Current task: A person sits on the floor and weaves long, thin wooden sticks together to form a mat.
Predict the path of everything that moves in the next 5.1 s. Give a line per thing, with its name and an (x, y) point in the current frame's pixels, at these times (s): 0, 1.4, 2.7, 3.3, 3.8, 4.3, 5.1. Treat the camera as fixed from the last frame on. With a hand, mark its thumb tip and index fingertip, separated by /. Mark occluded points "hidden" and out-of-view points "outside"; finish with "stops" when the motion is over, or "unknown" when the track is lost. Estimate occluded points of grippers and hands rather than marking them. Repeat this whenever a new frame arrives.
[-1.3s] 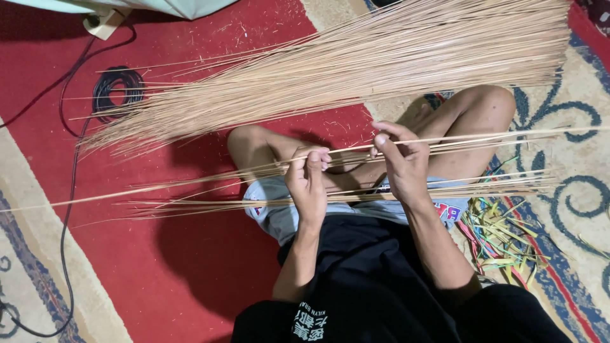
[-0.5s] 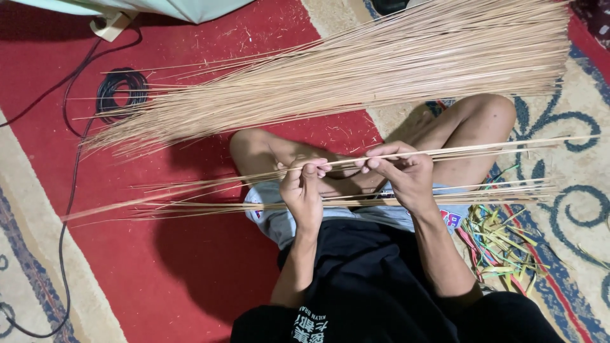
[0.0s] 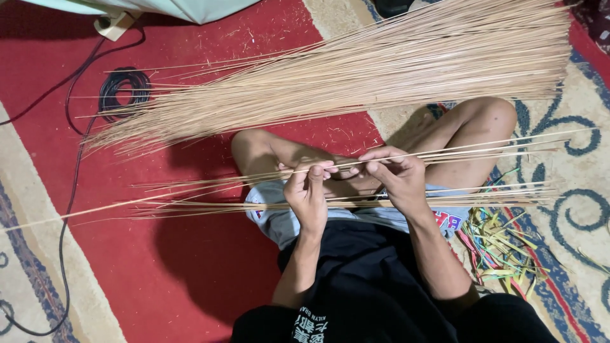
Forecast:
long thin wooden stick: (295, 171) (290, 170) (283, 180) (271, 171) (267, 173) (265, 171) (262, 180)
left hand: (318, 161)/(332, 163) (317, 159)/(333, 164) (333, 163)/(349, 167) (304, 160)/(324, 163) (331, 158)/(345, 159) (318, 160)/(335, 160) (315, 161)/(333, 158)
right hand: (362, 164)/(359, 157) (370, 154)/(361, 154) (360, 167)/(362, 159) (369, 165)/(362, 155) (378, 155)/(374, 148) (361, 165)/(357, 156) (377, 153)/(368, 151)

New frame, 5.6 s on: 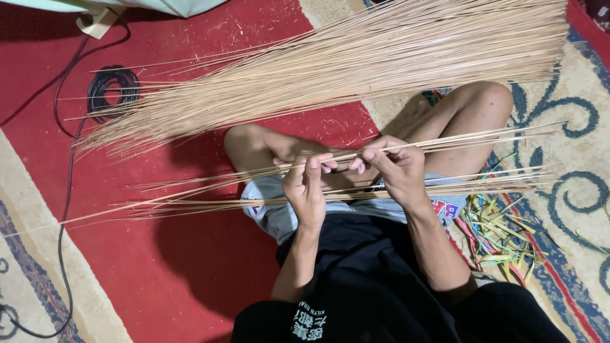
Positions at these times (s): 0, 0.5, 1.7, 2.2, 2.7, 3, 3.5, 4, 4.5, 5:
left hand: (315, 157)/(332, 155) (316, 156)/(333, 154) (319, 154)/(336, 154) (320, 155)/(337, 153) (320, 155)/(336, 153) (312, 154)/(330, 151) (310, 154)/(328, 150) (320, 152)/(333, 151) (327, 155)/(336, 153) (328, 154)/(335, 153)
right hand: (359, 150)/(354, 156) (350, 155)/(346, 151) (353, 155)/(351, 151) (358, 154)/(354, 150) (349, 161)/(346, 160) (361, 158)/(357, 155) (357, 161)/(353, 159) (352, 161)/(347, 170) (361, 154)/(354, 148) (345, 167)/(345, 170)

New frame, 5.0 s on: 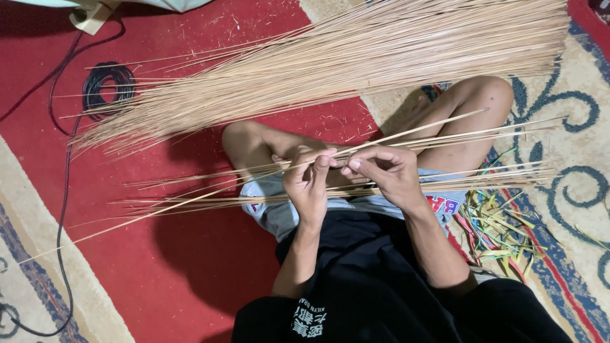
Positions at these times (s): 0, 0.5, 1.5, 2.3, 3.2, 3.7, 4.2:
long thin wooden stick: (253, 179) (255, 179) (232, 173) (215, 172) (208, 174) (201, 166) (189, 157)
left hand: (328, 152)/(335, 150) (329, 153)/(336, 150) (310, 151)/(322, 151) (327, 148)/(333, 145) (326, 149)/(337, 147) (313, 149)/(328, 151) (300, 146)/(313, 151)
right hand: (345, 165)/(344, 168) (353, 152)/(352, 151) (351, 150)/(346, 154) (369, 139)/(367, 130) (386, 137)/(371, 138) (393, 139)/(366, 160) (368, 148)/(361, 156)

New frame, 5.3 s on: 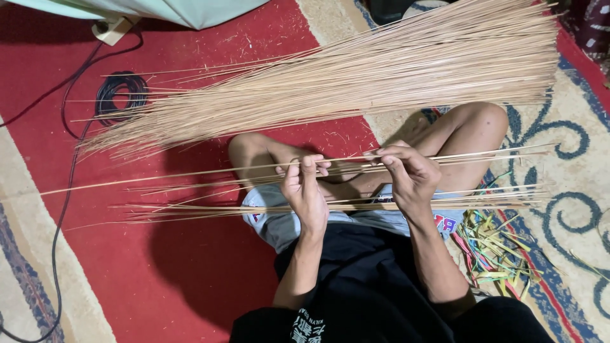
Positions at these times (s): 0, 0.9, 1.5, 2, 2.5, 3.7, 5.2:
long thin wooden stick: (195, 172) (213, 183) (215, 194) (219, 191) (219, 191) (253, 162) hidden
left hand: (307, 156)/(321, 158) (333, 157)/(344, 158) (342, 161)/(350, 160) (329, 158)/(339, 154) (336, 157)/(345, 155) (298, 154)/(308, 151) (329, 172)/(332, 172)
right hand: (381, 153)/(377, 152) (364, 165)/(372, 143) (357, 163)/(354, 169) (370, 184)/(381, 132) (391, 139)/(376, 157) (447, 129)/(468, 115) (380, 169)/(380, 166)

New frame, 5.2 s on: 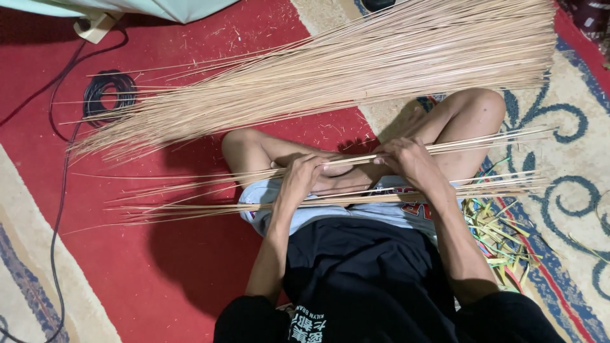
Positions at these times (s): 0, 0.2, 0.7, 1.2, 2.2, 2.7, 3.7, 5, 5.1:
left hand: (325, 166)/(329, 165) (326, 167)/(329, 165) (326, 167)/(328, 162) (324, 166)/(329, 161) (322, 164)/(327, 158) (324, 171)/(329, 168) (289, 103)/(290, 93) (244, 134)/(235, 124) (279, 135)/(278, 125)
right hand: (377, 160)/(376, 158) (374, 160)/(376, 160) (377, 158)/(379, 157) (378, 158)/(383, 158) (375, 156)/(375, 153) (372, 167)/(381, 168) (360, 78)/(357, 81) (413, 107)/(412, 97) (383, 117)/(389, 105)

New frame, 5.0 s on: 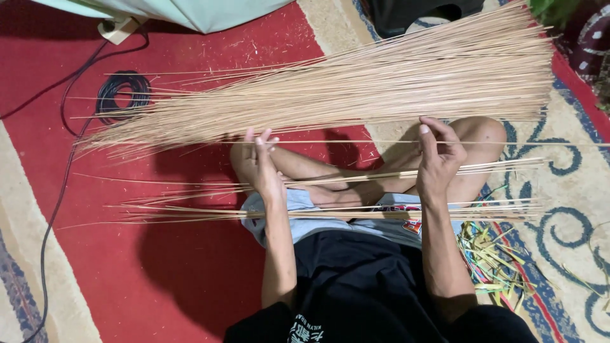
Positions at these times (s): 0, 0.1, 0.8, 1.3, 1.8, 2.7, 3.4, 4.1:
long thin wooden stick: (457, 143) (457, 148) (398, 164) (429, 172) (446, 174) (461, 194) (464, 141) (468, 142)
left hand: (257, 139)/(249, 129) (292, 142)/(291, 133) (309, 154)/(313, 149) (310, 157)/(321, 155) (310, 160)/(321, 157) (300, 173)/(306, 172) (313, 177)/(319, 178) (309, 184)/(315, 185)
right hand: (423, 125)/(422, 116) (394, 132)/(400, 122) (383, 147)/(383, 136) (379, 145)/(376, 138) (363, 160)/(363, 149) (349, 176)/(351, 173) (345, 170)/(341, 171) (352, 170)/(343, 173)

